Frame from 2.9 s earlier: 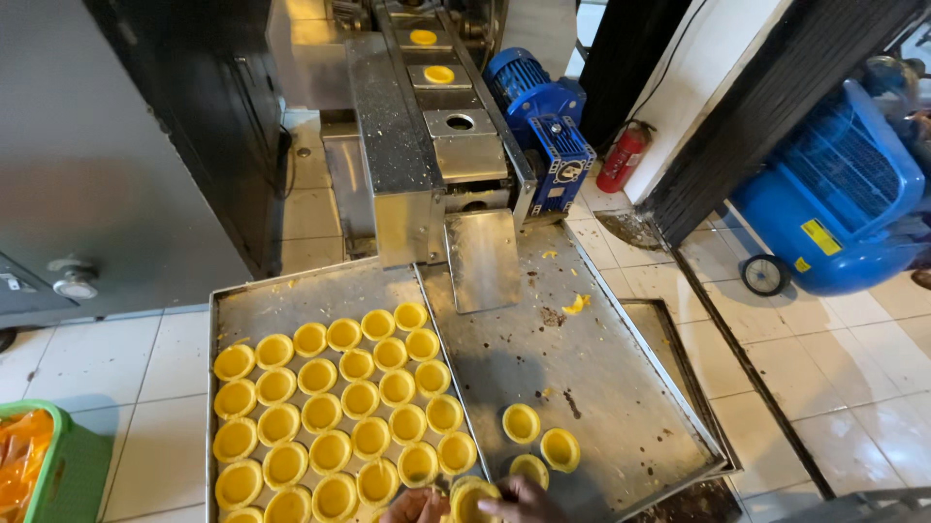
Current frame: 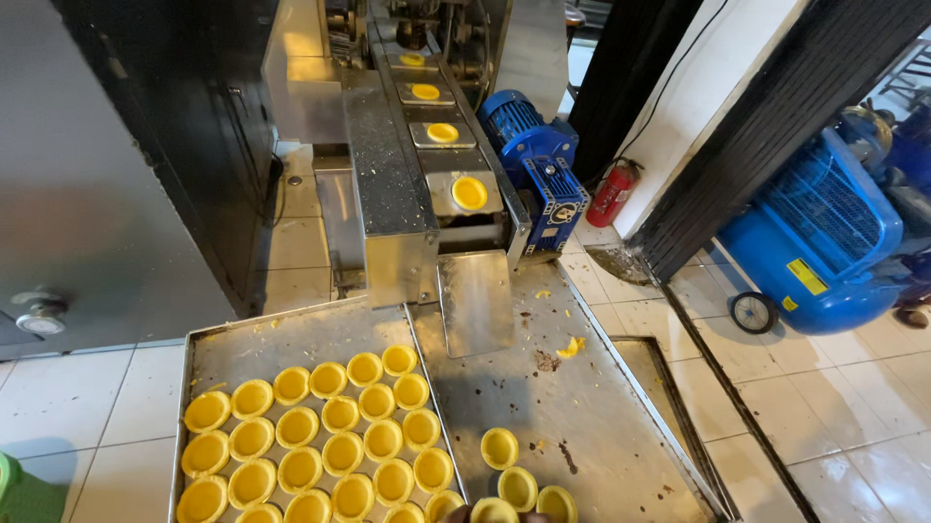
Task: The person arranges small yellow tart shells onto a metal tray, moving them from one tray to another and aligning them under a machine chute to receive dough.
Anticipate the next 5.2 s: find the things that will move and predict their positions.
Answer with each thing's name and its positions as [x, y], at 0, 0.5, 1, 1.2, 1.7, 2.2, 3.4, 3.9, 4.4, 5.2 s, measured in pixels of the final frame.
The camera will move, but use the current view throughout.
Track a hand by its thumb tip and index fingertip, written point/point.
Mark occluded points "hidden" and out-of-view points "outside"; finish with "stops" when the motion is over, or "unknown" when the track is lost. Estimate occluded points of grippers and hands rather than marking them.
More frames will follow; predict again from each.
yellow tart shell: hidden hidden [473, 482] [403, 415] [325, 323] [325, 323] [307, 324] [290, 350] stops
yellow tart shell: hidden hidden outside outside [311, 434] [245, 351] [210, 365] [215, 371] stops
yellow tart shell: [499, 447] [499, 447] [499, 447] [499, 447] [499, 447] [467, 387] [246, 355] [255, 363] stops

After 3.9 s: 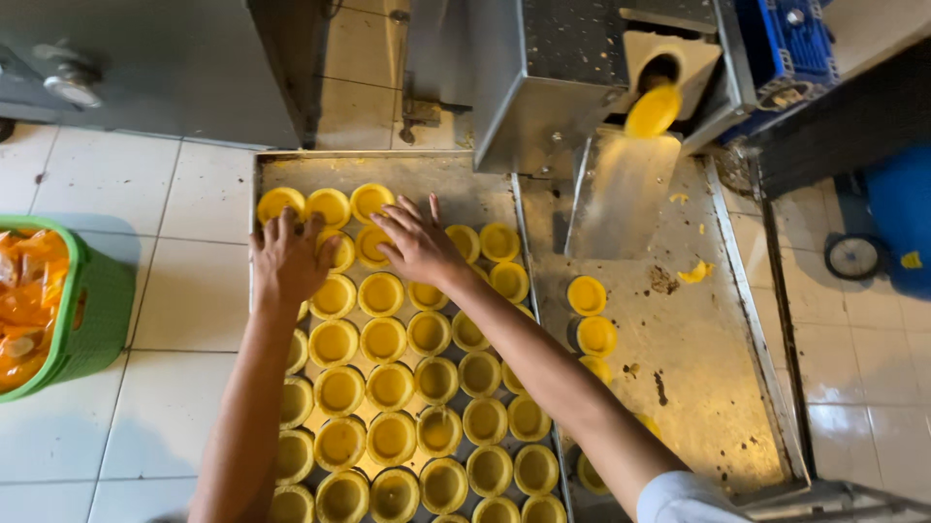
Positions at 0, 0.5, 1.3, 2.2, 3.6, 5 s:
yellow tart shell: hidden hidden [658, 340] [407, 200] [417, 209] [407, 209]
yellow tart shell: hidden hidden [638, 329] [576, 309] [464, 205] [461, 207]
left hand: [337, 246]/[318, 223] [373, 272]/[364, 238] [563, 474]/[553, 434] [414, 215]/[399, 185] [474, 251]/[464, 217] [468, 167]/[463, 152]
right hand: [381, 255]/[376, 227] [605, 317]/[611, 297] [668, 353]/[683, 344] [584, 320]/[582, 287] [617, 307]/[631, 285] [629, 348]/[627, 331]

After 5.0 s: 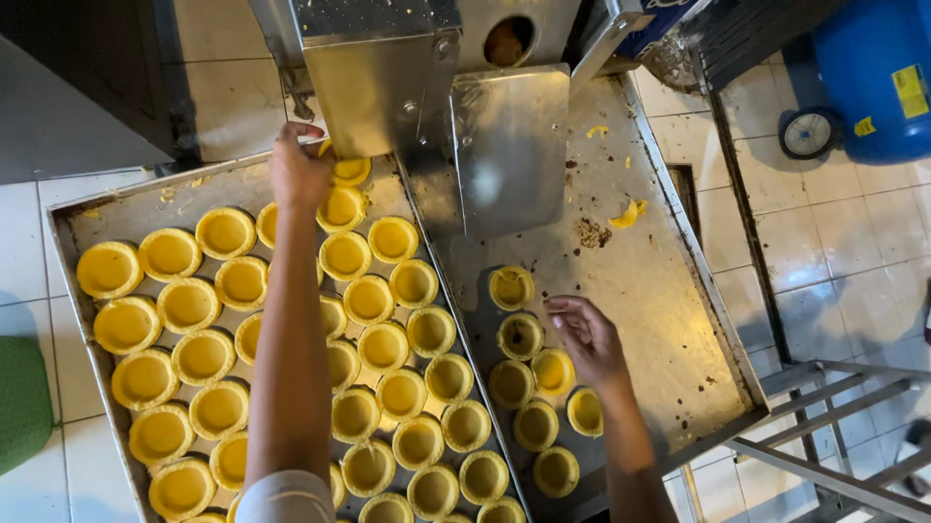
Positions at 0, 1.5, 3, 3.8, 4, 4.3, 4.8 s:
yellow tart shell: [346, 164] [381, 181] [380, 197] stops
yellow tart shell: hidden hidden [312, 245] [358, 163] [364, 165] stops
left hand: [334, 160]/[322, 143] [327, 212]/[329, 189] [318, 259]/[291, 245] [334, 167]/[326, 166] [339, 173]/[330, 167] [340, 172]/[337, 164] [331, 254]/[314, 226]
right hand: [557, 330]/[553, 311] [391, 218]/[373, 200] [448, 322]/[442, 291] [556, 329]/[563, 308] [548, 327]/[558, 303] [540, 318]/[558, 295] [529, 295]/[538, 282]

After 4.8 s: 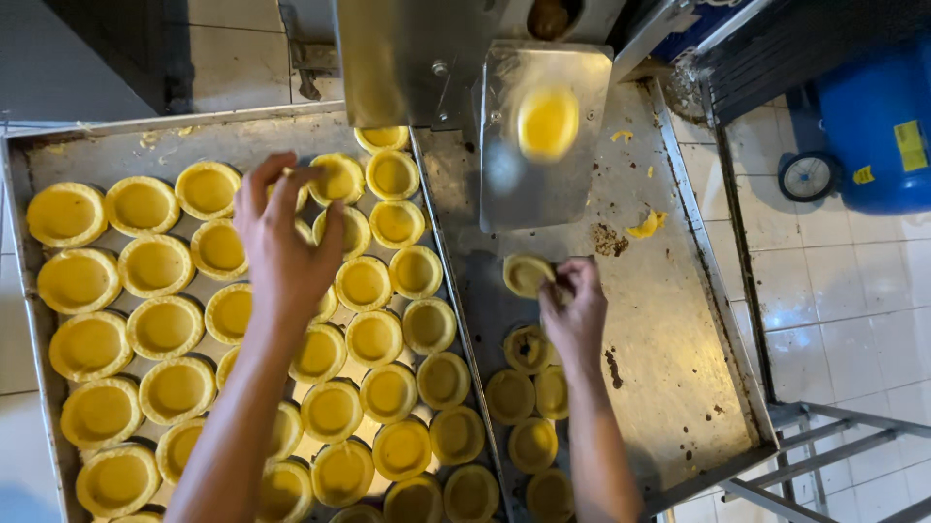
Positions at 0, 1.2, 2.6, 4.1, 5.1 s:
yellow tart shell: [528, 275] [546, 459] [323, 122] stops
yellow tart shell: hidden hidden [439, 283] [399, 367] [267, 127]
left hand: [337, 215]/[323, 178] [524, 438]/[493, 425] [310, 135]/[301, 121] [378, 354]/[379, 345] [266, 149]/[237, 132]
right hand: [545, 292]/[556, 278] [533, 475]/[528, 432] [449, 278]/[458, 268] [411, 385]/[432, 389] [545, 276]/[553, 255]

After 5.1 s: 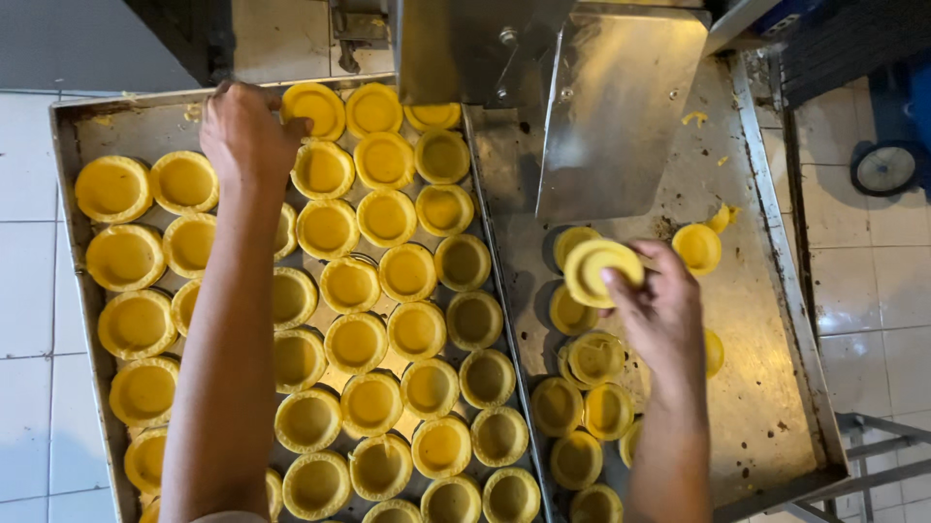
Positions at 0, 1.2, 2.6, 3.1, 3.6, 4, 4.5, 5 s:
yellow tart shell: [602, 272] [197, 87] [247, 117] stops
yellow tart shell: hidden [582, 264] [581, 258] [581, 258] [554, 316] [142, 107] [152, 102] [164, 118]
left hand: [311, 133]/[283, 115] [195, 108]/[155, 76] [246, 120]/[217, 118] [220, 105]/[195, 110] [350, 340]/[349, 297] [156, 235]/[122, 198] [243, 247]/[186, 194] [246, 246]/[191, 210]
right hand: [609, 288]/[619, 264] [576, 277]/[599, 263] [224, 251]/[231, 216] [579, 290]/[597, 277] [559, 322]/[581, 300] [156, 109]/[130, 87] [202, 135]/[153, 130] [206, 139]/[129, 124]

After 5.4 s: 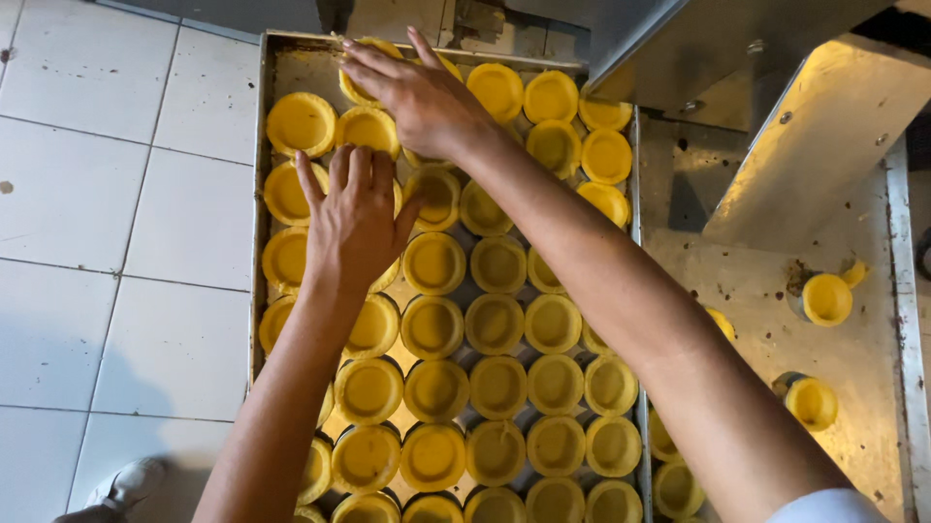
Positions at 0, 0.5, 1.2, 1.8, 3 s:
yellow tart shell: [716, 327] [716, 327] [704, 350] [289, 38] [287, 62]
left hand: [421, 206]/[382, 167] [430, 193]/[385, 148] [401, 221]/[365, 166] [353, 196]/[310, 148] [351, 187]/[311, 166]
right hand: [412, 110]/[339, 67] [383, 126]/[348, 75] [716, 357]/[739, 355] [311, 30]/outside [318, 102]/[258, 76]

